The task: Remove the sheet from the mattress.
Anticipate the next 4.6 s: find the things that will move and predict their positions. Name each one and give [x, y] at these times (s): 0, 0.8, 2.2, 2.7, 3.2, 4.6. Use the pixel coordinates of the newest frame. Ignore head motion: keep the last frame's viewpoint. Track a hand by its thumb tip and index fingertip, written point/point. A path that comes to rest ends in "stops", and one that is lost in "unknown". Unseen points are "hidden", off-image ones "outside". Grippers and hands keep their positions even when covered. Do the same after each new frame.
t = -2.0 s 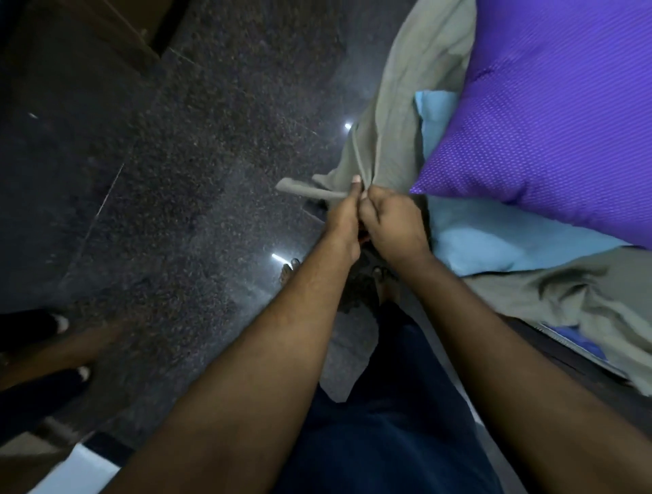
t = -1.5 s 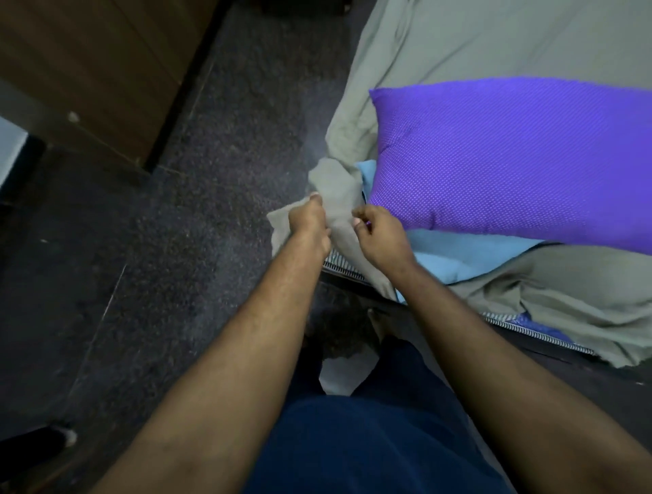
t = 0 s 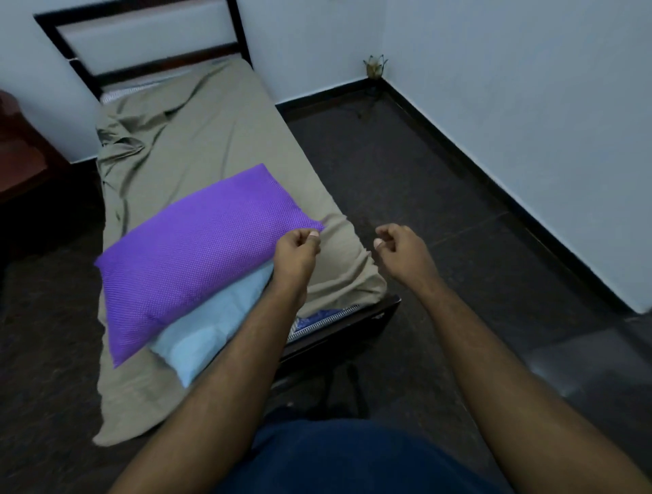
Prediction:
grey-green bed sheet: [209, 148] [209, 148] [209, 148] [209, 148] [209, 148] [233, 130]
left hand: [315, 233]/[320, 236] [425, 110]/[427, 110] [320, 21]/[320, 25] [279, 9]/[275, 13] [243, 6]/[242, 10] [256, 83]/[259, 84]
right hand: [378, 244]/[379, 234] [458, 120]/[452, 116] [343, 24]/[338, 26] [292, 5]/[289, 10] [260, 10]/[259, 15] [250, 73]/[253, 75]

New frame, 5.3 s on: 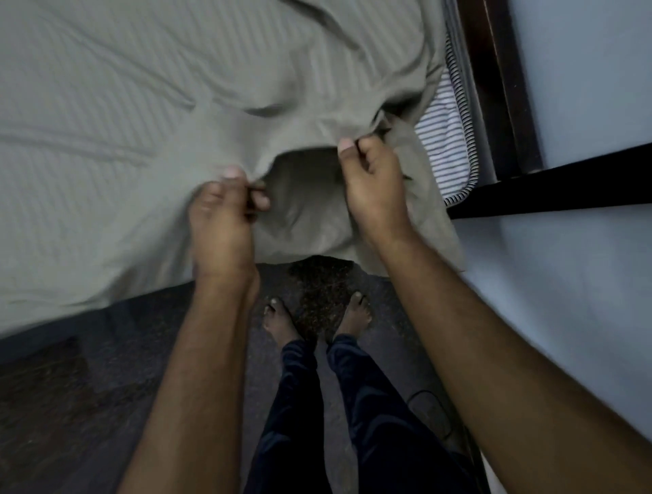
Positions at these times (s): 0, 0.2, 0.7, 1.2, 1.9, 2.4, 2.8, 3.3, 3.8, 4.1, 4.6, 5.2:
grey-green bed sheet: [173, 122] [137, 156] [69, 239] [31, 243] outside outside outside outside outside outside outside outside
left hand: [236, 168]/[256, 187] [248, 199]/[272, 211] [68, 327]/[90, 318] [29, 335]/[46, 338] outside outside outside outside outside outside outside outside
right hand: [344, 138]/[344, 163] [298, 210]/[300, 204] [107, 303]/[131, 320] [82, 309]/[86, 300] outside outside outside outside outside outside outside outside

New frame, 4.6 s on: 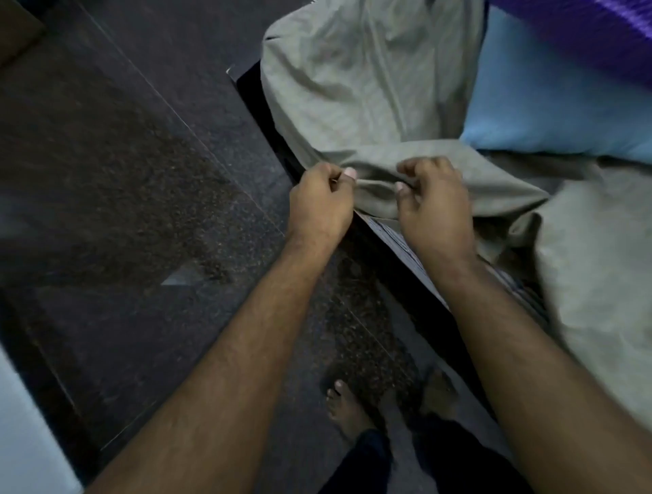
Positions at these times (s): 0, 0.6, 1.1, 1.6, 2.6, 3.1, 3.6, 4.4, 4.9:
grey-green bed sheet: [560, 244] [417, 101] [456, 133] [586, 159] outside outside outside outside outside
left hand: [353, 163]/[354, 181] [313, 92]/[293, 111] outside [340, 15]/outside unknown
right hand: [401, 187]/[400, 172] [324, 141]/[333, 137] [389, 58]/[381, 65] [381, 81]/[378, 77] unknown

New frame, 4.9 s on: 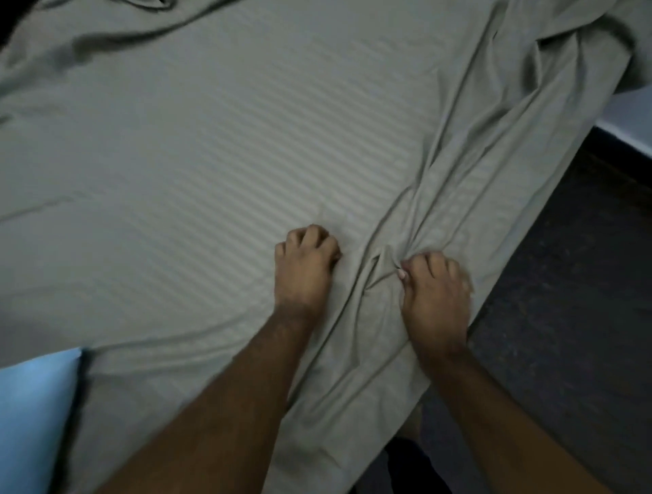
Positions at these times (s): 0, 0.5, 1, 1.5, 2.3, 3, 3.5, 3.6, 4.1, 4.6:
grey-green bed sheet: [285, 194] [297, 201] [232, 256] [219, 253] [242, 251] [245, 266] [254, 254] [256, 251] [196, 252] [172, 224]
left hand: [335, 255]/[334, 250] [266, 210]/[268, 211] [176, 357]/[93, 322] [200, 348]/[201, 303] [225, 340]/[227, 336] [215, 339]/[207, 319] [270, 311]/[244, 308] [270, 310]/[254, 310] [192, 343]/[174, 355] [77, 182]/[62, 188]
right hand: [403, 272]/[411, 271] [378, 300]/[379, 294] [257, 372]/[297, 387] [279, 326]/[285, 301] [308, 336]/[314, 335] [258, 390]/[257, 385] [337, 315]/[347, 310] [335, 312]/[343, 307] [247, 311]/[256, 312] [127, 169]/[150, 135]

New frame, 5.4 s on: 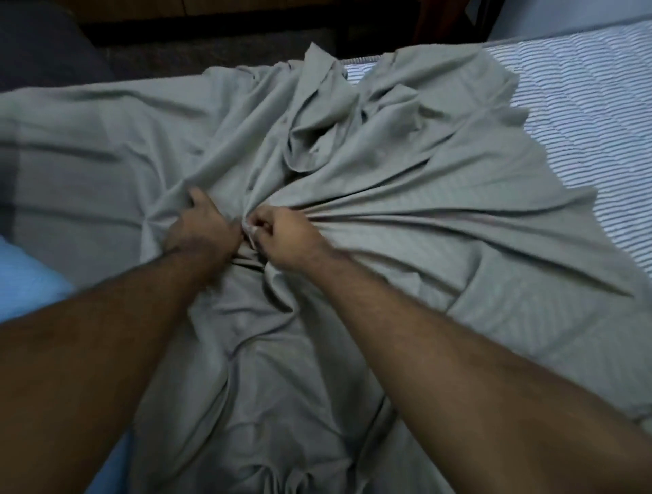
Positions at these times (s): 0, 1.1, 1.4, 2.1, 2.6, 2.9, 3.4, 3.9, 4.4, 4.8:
grey-green bed sheet: [326, 224] [344, 258] [411, 294] [401, 294] [345, 297] stops
light blue pillow: [25, 280] [25, 280] [25, 280] [25, 280] [25, 280] [25, 280] [25, 280] [87, 318] hidden hidden
left hand: [237, 212]/[188, 192] [477, 360]/[466, 306] outside [583, 434]/[566, 359] [332, 326]/[336, 258] [31, 339]/outside outside unknown
right hand: [254, 227]/[250, 230] [545, 362]/[574, 341] outside outside [389, 384]/[398, 348] [110, 454]/[171, 400] outside outside unknown

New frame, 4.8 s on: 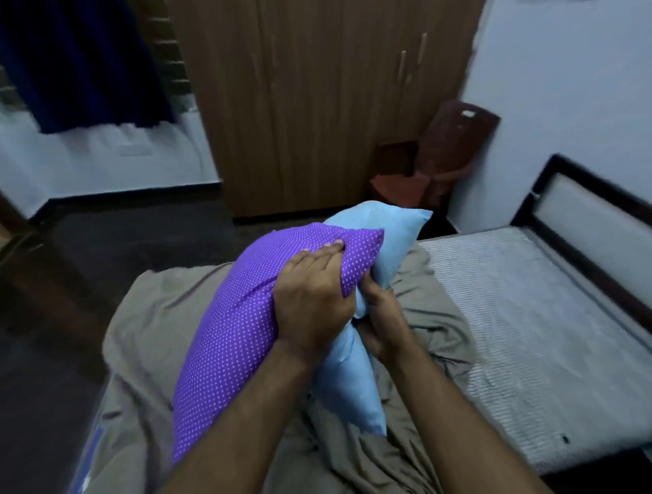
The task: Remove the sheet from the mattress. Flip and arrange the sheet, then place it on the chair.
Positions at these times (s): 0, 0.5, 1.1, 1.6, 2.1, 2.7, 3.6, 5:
grey-green bed sheet: [295, 418] [295, 418] [295, 418] [295, 418] [295, 418] [295, 418] [381, 328] [425, 257]
purple dotted pillow: [255, 316] [416, 265] [546, 285] [548, 292] [547, 316] stops
light blue pillow: [362, 306] [576, 279] outside outside [640, 383] stops
left hand: [344, 273]/[336, 246] [592, 251]/[592, 219] [651, 330]/outside [640, 356]/[618, 341] [539, 356]/[532, 372] [451, 393]/[444, 400] [432, 340]/[458, 352] [478, 235]/[470, 243]
right hand: [357, 267]/[340, 260] [574, 259]/[550, 237] [647, 317]/[634, 309] [650, 369]/[634, 367] [542, 370]/[535, 368] [477, 400]/[471, 406] [450, 344]/[441, 348] [491, 223]/[484, 226]

